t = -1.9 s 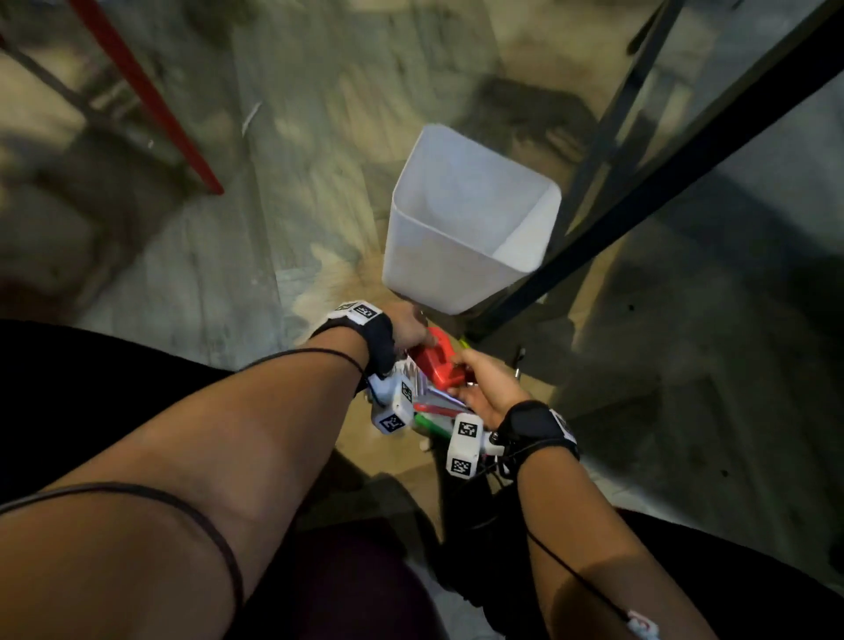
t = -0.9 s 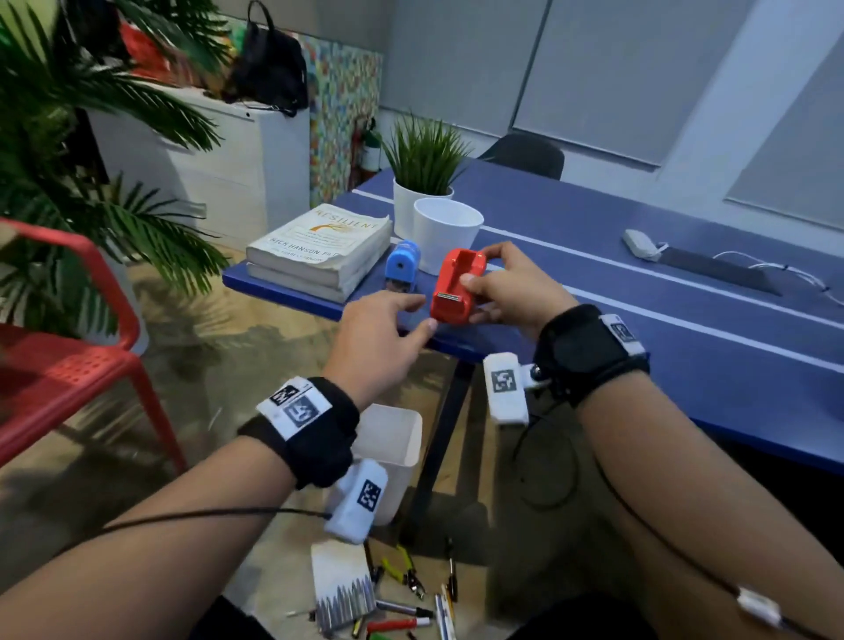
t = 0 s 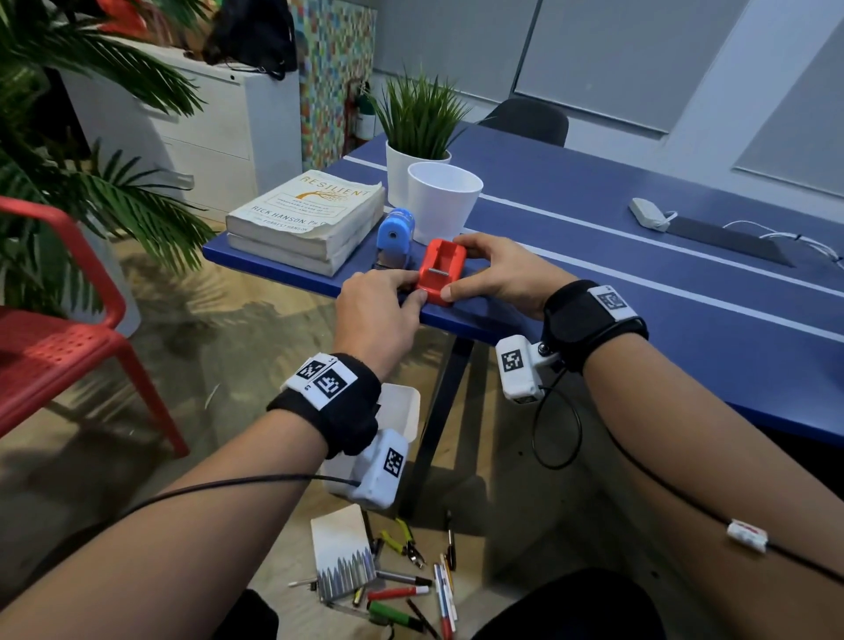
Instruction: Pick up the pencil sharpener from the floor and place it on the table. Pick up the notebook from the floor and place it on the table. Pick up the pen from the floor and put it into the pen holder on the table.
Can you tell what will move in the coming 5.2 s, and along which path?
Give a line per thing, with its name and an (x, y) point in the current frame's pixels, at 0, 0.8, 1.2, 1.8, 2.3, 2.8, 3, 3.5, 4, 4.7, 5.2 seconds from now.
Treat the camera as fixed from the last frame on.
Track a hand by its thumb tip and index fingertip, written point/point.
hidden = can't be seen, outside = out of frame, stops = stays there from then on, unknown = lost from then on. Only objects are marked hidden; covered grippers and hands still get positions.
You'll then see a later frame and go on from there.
notebook with pen-print cover: (343, 553) (343, 553) (341, 545) (346, 529) (298, 450) (122, 336) (208, 160) (276, 189) (275, 191) hidden hidden
left hand: (423, 284)/(417, 267) (319, 515)/(312, 522) (326, 585)/(320, 585) (332, 554)/(329, 561) (264, 471)/(260, 466) (46, 426)/(158, 329) (170, 216)/(209, 173) (247, 212)/(253, 200) (261, 219)/(250, 186) (345, 531)/(333, 538) (350, 585)/(346, 583)
right hand: (440, 300)/(447, 253) (370, 504)/(368, 507) (375, 580)/(367, 569) (374, 561)/(373, 563) (323, 489)/(318, 490) (240, 412)/(225, 351) (276, 226)/(288, 188) (300, 237)/(311, 216) (304, 246)/(307, 223) (417, 539)/(424, 548) (394, 557)/(390, 561)

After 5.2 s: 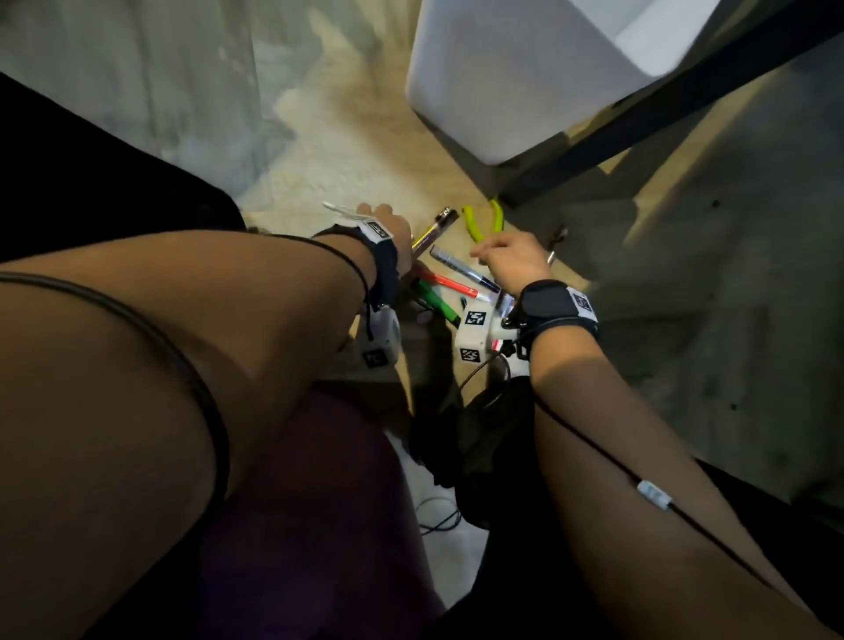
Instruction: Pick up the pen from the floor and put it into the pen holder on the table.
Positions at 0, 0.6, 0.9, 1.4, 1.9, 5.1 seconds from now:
slim white pen: (346, 211) (370, 214) (396, 198) outside hidden hidden
grey marker with black cap: (463, 269) (458, 249) (473, 240) (603, 180) hidden hidden
left hand: (402, 257)/(398, 249) (386, 267)/(380, 237) (371, 233)/(380, 218) (469, 20)/outside unknown
right hand: (475, 256)/(467, 257) (463, 297)/(455, 278) (471, 272)/(460, 260) (553, 214)/(608, 17) unknown

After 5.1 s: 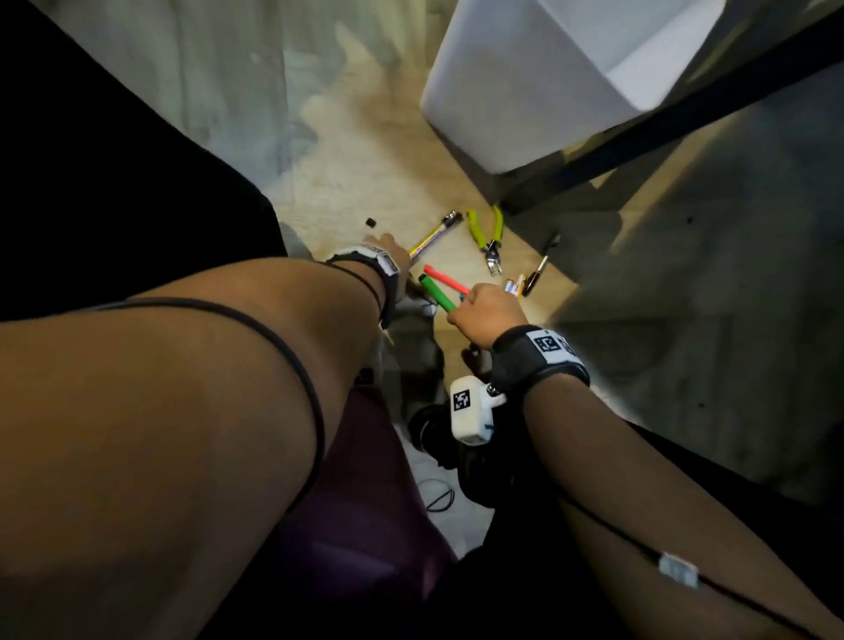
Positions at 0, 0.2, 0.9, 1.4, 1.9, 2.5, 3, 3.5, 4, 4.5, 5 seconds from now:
green marker: (438, 294) (441, 296) (453, 281) (568, 185) hidden hidden hidden hidden hidden hidden hidden
translucent brownish pen: hidden hidden (409, 291) (458, 158) hidden hidden hidden hidden hidden hidden hidden
left hand: (394, 292)/(394, 275) (396, 277)/(404, 250) (389, 270)/(393, 265) (493, 153)/(493, 160) unknown
right hand: (445, 310)/(463, 309) (457, 295)/(452, 296) (449, 299)/(458, 291) (555, 215)/(564, 185) unknown

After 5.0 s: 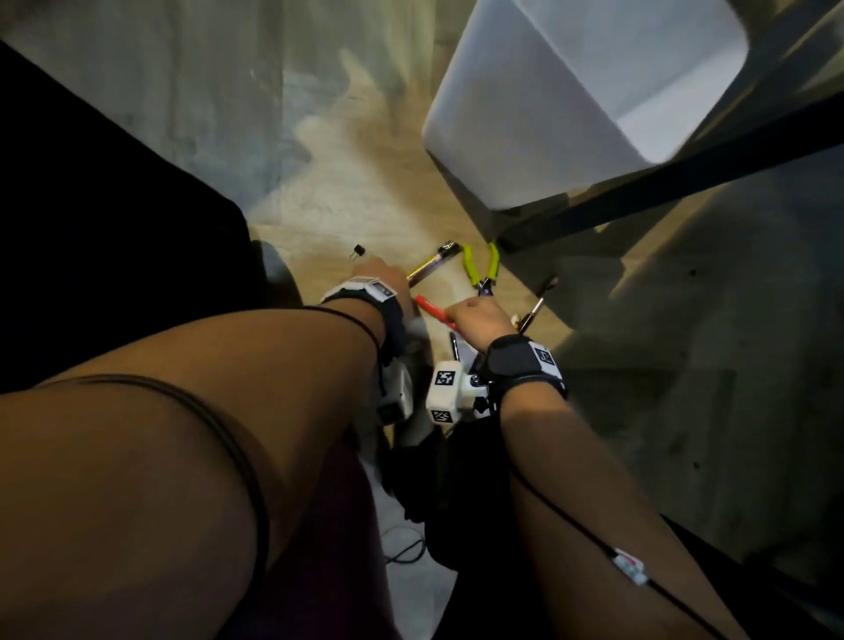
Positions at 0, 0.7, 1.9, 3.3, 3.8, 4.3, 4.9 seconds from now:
yellow and black pen: (433, 263) (412, 240) hidden hidden hidden hidden hidden
red pen with white tip: (433, 311) (444, 292) hidden hidden hidden hidden hidden
left hand: (402, 310)/(392, 292) (390, 287)/(399, 265) unknown
right hand: (447, 314)/(444, 321) (441, 330)/(436, 306) unknown

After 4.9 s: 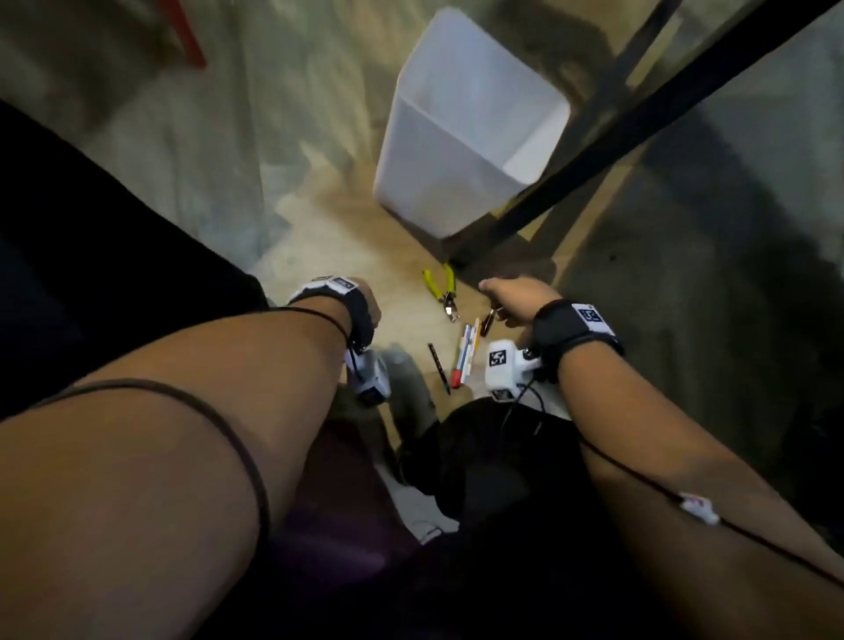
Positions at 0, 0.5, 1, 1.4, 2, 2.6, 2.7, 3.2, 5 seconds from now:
thin black pen with teal ends: (439, 368) (439, 368) (407, 348) (384, 352) (413, 261) hidden hidden hidden hidden
red-capped marker and white marker pair: (463, 355) (463, 355) (448, 346) (443, 333) (459, 267) hidden hidden hidden hidden
left hand: (371, 329)/(354, 324) (385, 355)/(373, 356) (407, 372)/(410, 357) (379, 352)/(384, 342) (423, 236)/(438, 240) unknown
right hand: (479, 281)/(483, 297) (448, 355)/(461, 359) (442, 348)/(459, 342) (437, 336)/(442, 335) (445, 274)/(445, 262) unknown

